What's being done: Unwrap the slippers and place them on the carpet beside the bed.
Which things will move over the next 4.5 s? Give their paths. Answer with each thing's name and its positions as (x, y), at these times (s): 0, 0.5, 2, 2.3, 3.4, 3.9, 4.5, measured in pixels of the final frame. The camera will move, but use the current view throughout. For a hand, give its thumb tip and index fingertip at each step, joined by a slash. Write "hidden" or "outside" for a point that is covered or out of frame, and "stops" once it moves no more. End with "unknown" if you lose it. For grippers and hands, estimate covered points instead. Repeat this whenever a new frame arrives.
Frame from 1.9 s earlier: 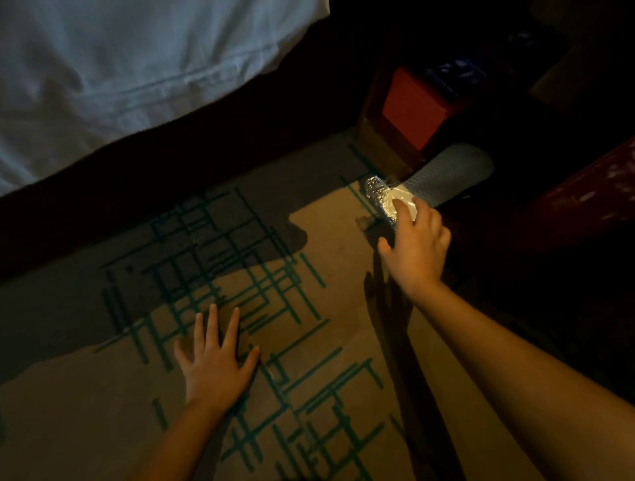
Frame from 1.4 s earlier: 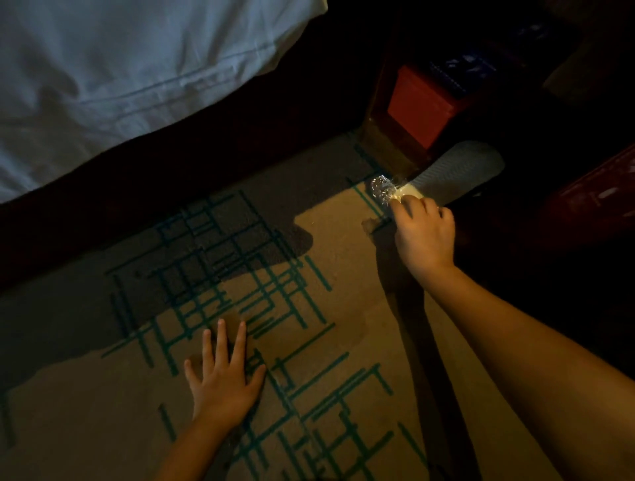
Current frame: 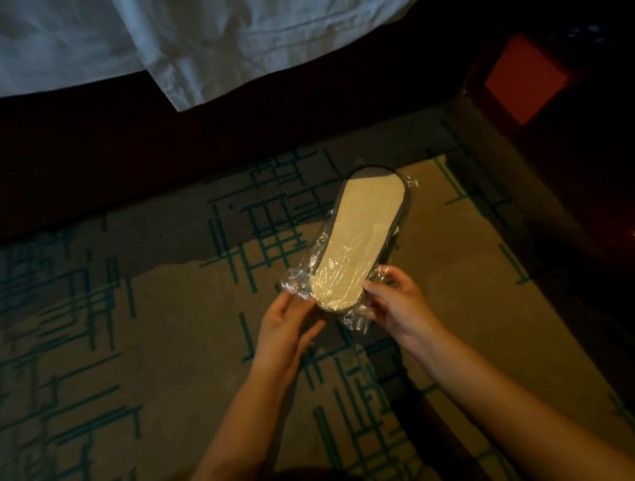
white slipper with grey trim: (357, 236) (352, 229) (271, 241) (254, 246) (306, 268) (296, 232) (280, 242)
white slipper with grey trim: hidden hidden hidden hidden hidden (294, 257) (282, 269)
clear plastic wrapper: (353, 244) (351, 237) (275, 252) (265, 256) (194, 274) (178, 308) (115, 310)
left hand: (309, 299)/(307, 278) (297, 288)/(300, 271) (288, 295)/(290, 286) (283, 290)/(282, 281) (217, 286)/(219, 284) (204, 328)/(207, 326) (213, 357)/(189, 338)
right hand: (361, 283)/(367, 269) (362, 279)/(365, 259) (361, 264)/(359, 242) (339, 296)/(341, 285) (383, 268)/(379, 266) (371, 265)/(366, 259) (358, 268)/(353, 262)

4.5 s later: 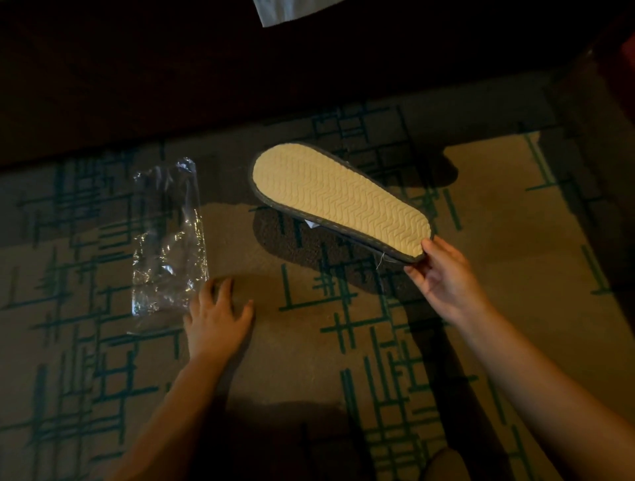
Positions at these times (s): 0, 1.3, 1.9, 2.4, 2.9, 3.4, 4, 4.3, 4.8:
white slipper with grey trim: (340, 198) (386, 239) (335, 246) (382, 324) (381, 260) (388, 261) (386, 220) (385, 218) (388, 184)
white slipper with grey trim: (335, 227) (402, 244) (408, 254) (402, 222) (300, 265) (327, 278) (327, 231) (327, 229) (326, 198)
left hand: (253, 300)/(231, 278) (365, 301)/(355, 264) (299, 293)/(300, 278) (345, 286)/(348, 279) (279, 315)/(277, 295) (338, 370)/(329, 306) (339, 310)/(331, 262) (338, 309)/(327, 271) (336, 273)/(328, 239)
right hand: (418, 242)/(414, 234) (367, 287)/(380, 260) (429, 285)/(432, 277) (431, 267)/(437, 253) (364, 346)/(352, 286) (389, 360)/(375, 306) (392, 299)/(375, 255) (397, 301)/(383, 265) (392, 254)/(378, 222)

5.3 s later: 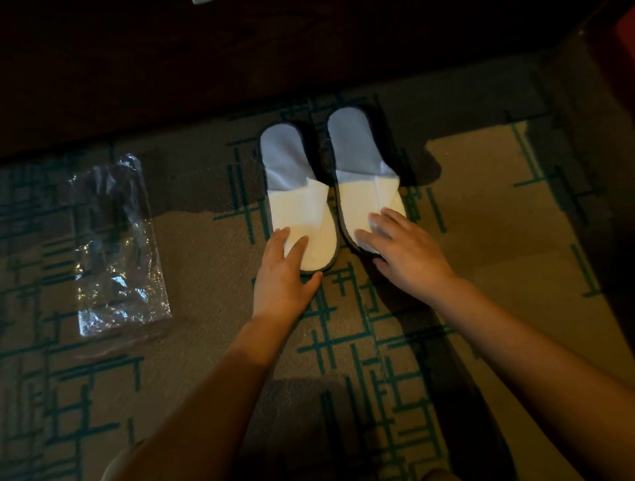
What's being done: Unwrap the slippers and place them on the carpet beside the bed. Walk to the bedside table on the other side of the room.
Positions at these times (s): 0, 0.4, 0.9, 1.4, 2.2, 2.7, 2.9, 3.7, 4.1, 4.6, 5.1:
white slipper with grey trim: (364, 181) (362, 173) (363, 174) (356, 162) (356, 162) (356, 162) (356, 162) (356, 162) (356, 162) hidden hidden
white slipper with grey trim: (297, 196) (297, 192) (296, 191) (291, 185) (291, 185) (291, 185) (291, 185) (291, 185) (291, 185) hidden hidden
left hand: (317, 273)/(301, 237) (317, 267)/(301, 232) (318, 271)/(302, 234) (272, 320)/(265, 303) unknown
right hand: (377, 256)/(357, 228) (376, 247)/(355, 219) (377, 250)/(359, 221) (389, 298)/(394, 282) unknown

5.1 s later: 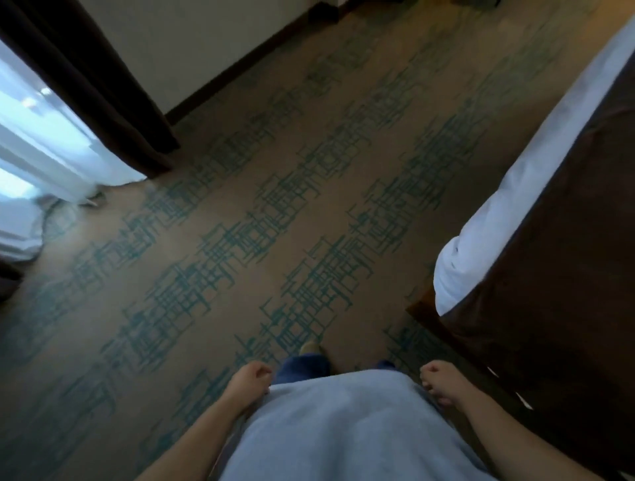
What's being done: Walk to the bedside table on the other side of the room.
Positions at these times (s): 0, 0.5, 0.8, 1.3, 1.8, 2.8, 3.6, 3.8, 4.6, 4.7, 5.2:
left hand: (270, 377)/(277, 379) (294, 244)/(302, 246) (328, 174)/(331, 174) (395, 88)/(400, 87) (467, 19)/(469, 23) outside outside outside outside outside outside
right hand: (424, 377)/(422, 380) (406, 279)/(406, 279) (443, 174)/(441, 175) (479, 126)/(475, 131) (527, 75)/(522, 74) outside outside outside outside outside outside

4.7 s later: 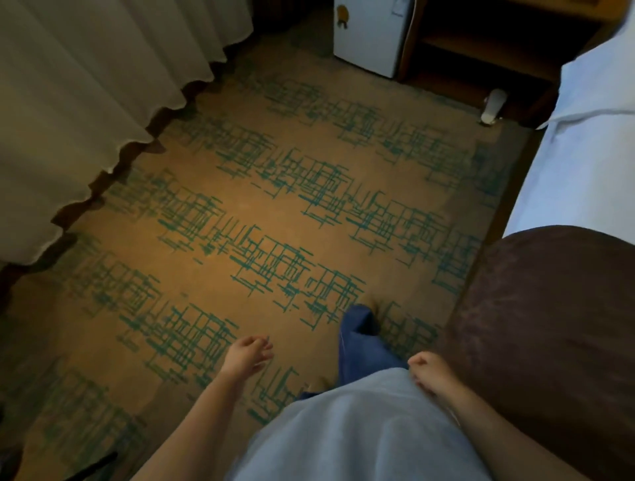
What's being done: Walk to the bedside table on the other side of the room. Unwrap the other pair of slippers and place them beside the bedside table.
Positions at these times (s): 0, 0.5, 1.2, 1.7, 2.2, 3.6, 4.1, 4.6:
left hand: (264, 337)/(270, 340) (307, 234)/(314, 233) (343, 91)/(347, 90) (392, 60)/(398, 61) (422, 56)/(423, 61) (439, 115)/(435, 119) (444, 124)/(444, 116) (443, 124)/(444, 116)
right hand: (414, 369)/(409, 375) (430, 206)/(424, 211) (433, 143)/(428, 142) (470, 116)/(466, 116) (518, 72)/(511, 77) (473, 131)/(472, 133) (479, 125)/(487, 117) (479, 126)/(484, 112)

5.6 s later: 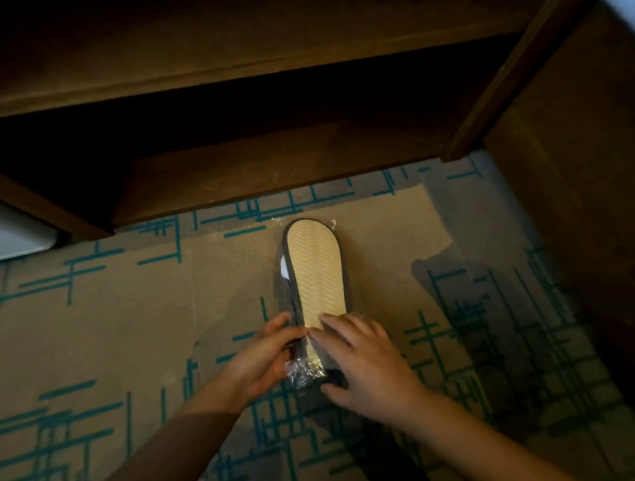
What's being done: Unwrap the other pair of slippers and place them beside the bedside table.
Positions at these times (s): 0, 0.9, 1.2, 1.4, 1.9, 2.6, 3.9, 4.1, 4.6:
stacked pair of white slippers: (316, 288) (252, 244) (240, 252) (234, 248) (253, 255) (292, 289) (320, 278) (314, 285) (335, 304)
clear plastic wrapper: (315, 300) (259, 255) (252, 262) (244, 263) (254, 261) (260, 287) (132, 309) (120, 316) (120, 316)
left hand: (312, 331)/(319, 318) (268, 300)/(268, 277) (253, 298)/(244, 289) (255, 296)/(243, 300) (276, 304)/(273, 291) (206, 292)/(214, 283) (134, 350)/(128, 361) (216, 340)/(197, 280) (248, 328)/(255, 306)
right hand: (319, 392)/(306, 329) (353, 322)/(352, 325) (371, 303)/(363, 280) (330, 316)/(325, 314) (320, 312)/(323, 298) (367, 307)/(362, 292) (411, 303)/(393, 287) (399, 299)/(390, 291) (431, 289)/(393, 281)

